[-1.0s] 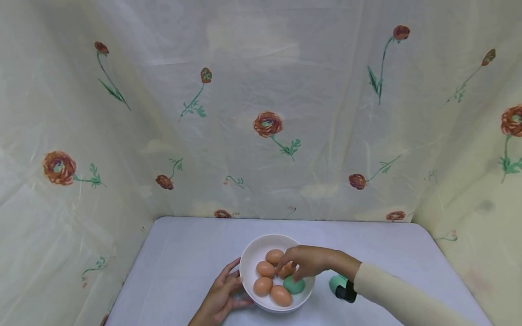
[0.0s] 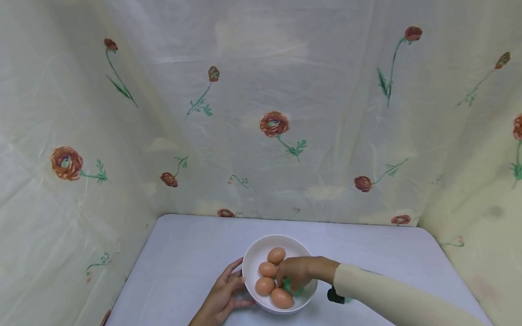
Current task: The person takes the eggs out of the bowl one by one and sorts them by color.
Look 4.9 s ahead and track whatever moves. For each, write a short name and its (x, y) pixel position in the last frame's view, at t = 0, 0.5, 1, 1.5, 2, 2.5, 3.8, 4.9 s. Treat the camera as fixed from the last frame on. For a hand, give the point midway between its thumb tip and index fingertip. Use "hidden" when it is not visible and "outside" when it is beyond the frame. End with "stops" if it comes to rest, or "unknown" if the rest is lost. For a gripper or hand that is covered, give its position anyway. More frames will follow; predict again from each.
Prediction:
mint green egg: (291, 286) (290, 286) (293, 282) (319, 268) (376, 265) hidden (407, 289) (407, 289)
right hand: (295, 283) (297, 282) (299, 278) (318, 264) (370, 260) unknown

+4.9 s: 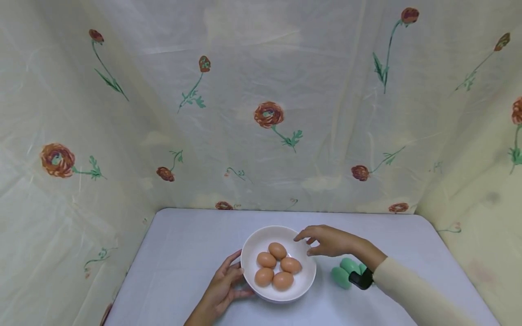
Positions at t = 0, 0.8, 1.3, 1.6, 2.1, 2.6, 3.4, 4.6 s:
brown egg: (277, 251) (276, 250) (274, 257) (274, 257) (278, 252) (292, 245) (345, 269) (359, 319)
right hand: (308, 243) (282, 247) (278, 254) (278, 254) (283, 247) (294, 242) (341, 263) (354, 308)

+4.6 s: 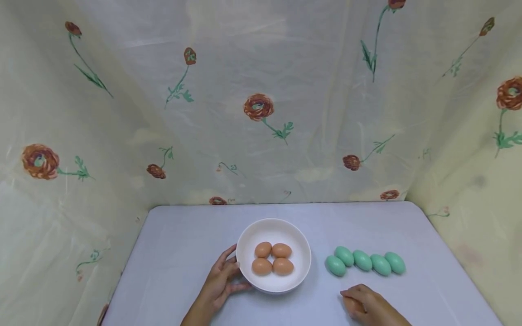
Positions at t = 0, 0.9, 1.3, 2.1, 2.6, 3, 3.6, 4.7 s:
right hand: (348, 294) (350, 277) (330, 258) (286, 242) (281, 244) (281, 246) (280, 248) (292, 242)

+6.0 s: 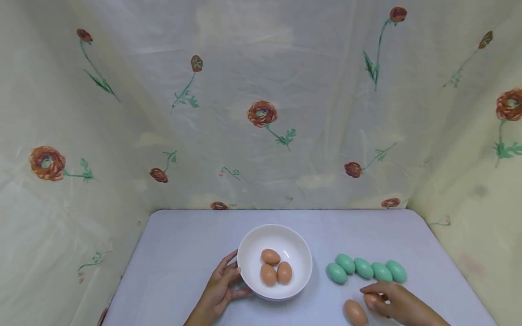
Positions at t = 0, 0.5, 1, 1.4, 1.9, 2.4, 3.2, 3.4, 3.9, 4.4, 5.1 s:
brown egg: (271, 257) (271, 257) (271, 257) (271, 257) (271, 257) (271, 257) (271, 257) (270, 258) (268, 261) (273, 257) (318, 261)
right hand: (367, 287) (365, 290) (362, 290) (363, 289) (360, 274) (309, 250) (276, 249) (275, 253) (272, 255) (277, 250) (317, 254)

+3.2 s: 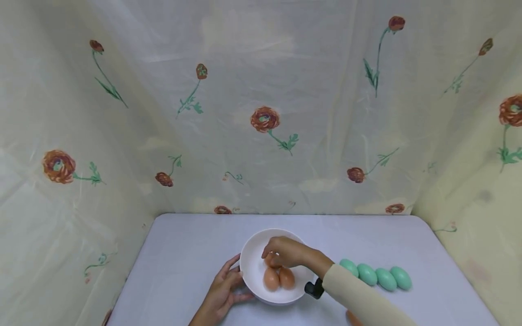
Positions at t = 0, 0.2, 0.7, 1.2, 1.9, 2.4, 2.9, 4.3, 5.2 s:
brown egg: (272, 259) (271, 260) (271, 264) (275, 260) (320, 265) (374, 289) (393, 308) (391, 313) (391, 313)
right hand: (278, 253) (277, 257) (275, 259) (280, 254) (319, 258) (369, 279) (388, 295) (368, 276) (299, 261)

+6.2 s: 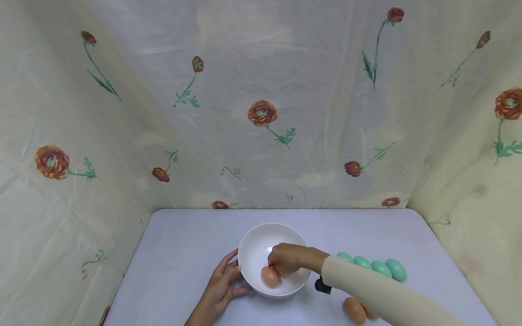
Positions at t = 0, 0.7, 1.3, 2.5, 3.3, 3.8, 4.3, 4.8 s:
brown egg: (281, 268) (282, 267) (291, 261) (398, 284) (400, 301) stops
right hand: (285, 263) (286, 262) (293, 255) (389, 272) (393, 286) (392, 289) (392, 283) (348, 260)

